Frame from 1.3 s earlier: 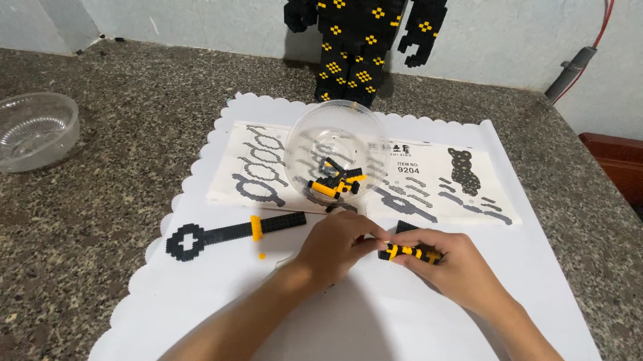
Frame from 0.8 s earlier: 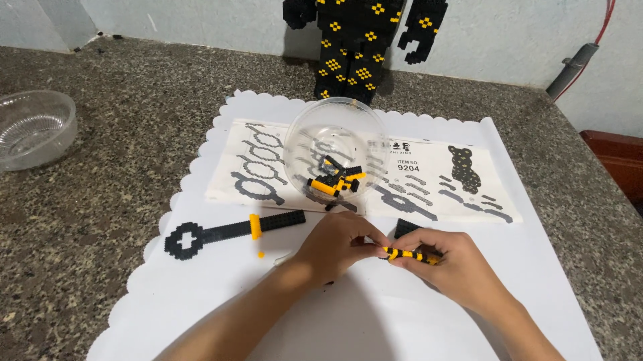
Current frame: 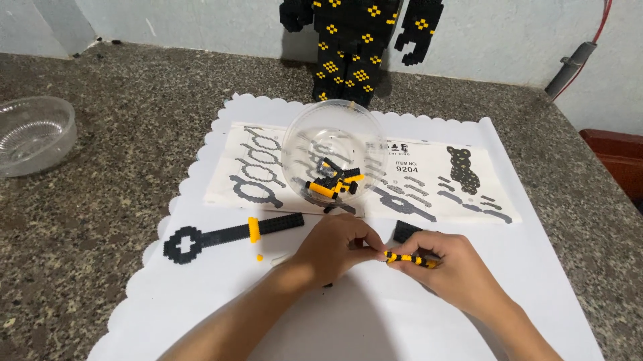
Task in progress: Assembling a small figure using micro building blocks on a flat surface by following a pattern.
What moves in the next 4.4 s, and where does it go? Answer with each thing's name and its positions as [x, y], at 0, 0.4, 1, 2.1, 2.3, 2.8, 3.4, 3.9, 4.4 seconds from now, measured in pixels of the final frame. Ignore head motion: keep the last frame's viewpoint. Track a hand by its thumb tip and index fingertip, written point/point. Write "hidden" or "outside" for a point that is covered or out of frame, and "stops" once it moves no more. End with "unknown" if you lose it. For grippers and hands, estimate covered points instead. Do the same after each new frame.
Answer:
left hand: [381, 255]/[381, 252] [383, 259]/[377, 257] [383, 262]/[378, 257] [382, 259]/[373, 259] [380, 255]/[377, 260] [381, 254]/[377, 253] [380, 256]/[374, 256] [354, 259]/[376, 261] [360, 251]/[367, 260]

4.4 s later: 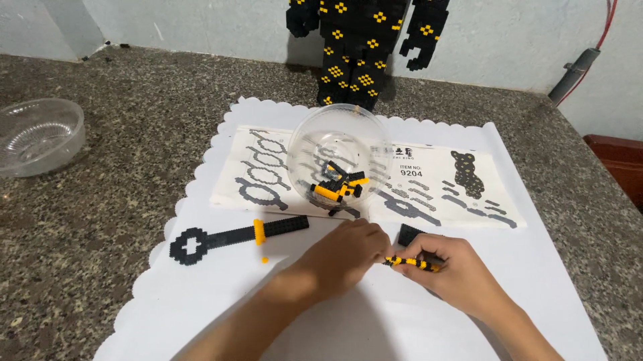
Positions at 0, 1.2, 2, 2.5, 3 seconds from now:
thin white plastic tool: hidden [398, 240] [365, 215] [338, 251] [277, 263]
left hand: [365, 254]/[372, 263] [393, 245]/[390, 244] [362, 217]/[370, 216] [327, 255]/[342, 254] [388, 269]/[399, 245]
right hand: [397, 267]/[401, 267] [398, 263]/[395, 247] [400, 265]/[392, 250] [404, 254]/[393, 241] [411, 250]/[399, 216]

